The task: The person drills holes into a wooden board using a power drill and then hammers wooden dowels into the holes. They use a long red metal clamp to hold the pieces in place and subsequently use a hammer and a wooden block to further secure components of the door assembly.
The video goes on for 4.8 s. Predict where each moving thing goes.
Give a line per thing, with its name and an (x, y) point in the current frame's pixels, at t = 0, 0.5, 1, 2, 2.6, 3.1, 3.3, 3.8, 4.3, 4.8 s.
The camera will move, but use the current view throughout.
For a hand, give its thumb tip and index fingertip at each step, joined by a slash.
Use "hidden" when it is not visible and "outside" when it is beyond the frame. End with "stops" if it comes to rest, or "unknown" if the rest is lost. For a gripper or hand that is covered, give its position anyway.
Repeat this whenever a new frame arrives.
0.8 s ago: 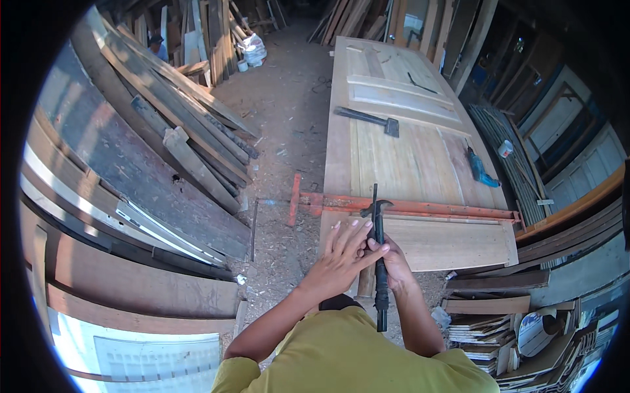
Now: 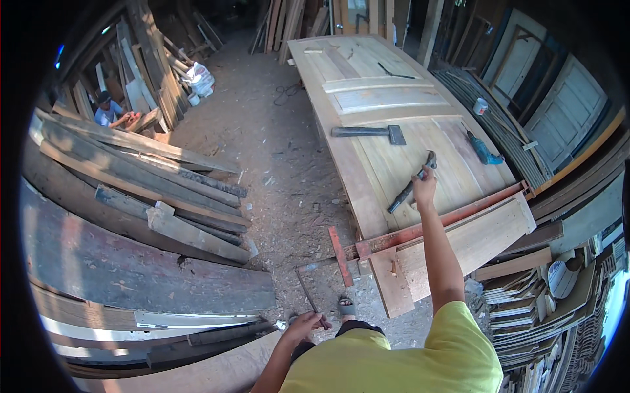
wooden-handled chisel: (429, 222) (421, 182) stops
left hand: (319, 313)/(324, 317) (314, 296)/(325, 306) (288, 294)/(306, 308) (245, 216)/(249, 217) (264, 215)/(265, 218) (298, 176)/(301, 175) (295, 177)/(299, 176) (273, 196)/(274, 195) (272, 199)/(272, 200) (258, 201)/(255, 203)
right hand: (413, 177)/(423, 168) (384, 318)/(386, 312) (365, 317)/(348, 307) (263, 199)/(268, 195) (390, 265)/(402, 266) (387, 281)/(392, 289) (397, 272)/(398, 276) (369, 329)/(369, 338) (329, 323)/(333, 319) (310, 245)/(314, 246)

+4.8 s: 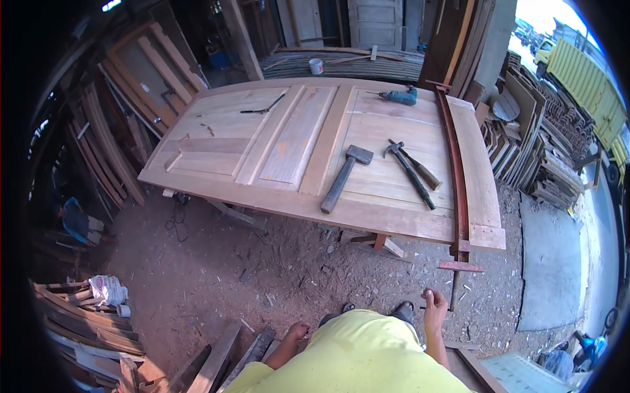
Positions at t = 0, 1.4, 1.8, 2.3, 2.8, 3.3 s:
long red metal bar clamp: (458, 177) (459, 171) (472, 185) (499, 272) (412, 367) (346, 370)
left hand: (310, 327)/(309, 330) (458, 142)/(466, 152) (481, 161)/(484, 165) (532, 230)/(534, 237) (467, 352)/(462, 356) (375, 369)/(367, 365)
right hand: (427, 292)/(426, 289) (463, 293)/(466, 308) (443, 308)/(441, 320) (413, 361)/(405, 374) (279, 375)/(261, 380) (220, 367)/(185, 370)

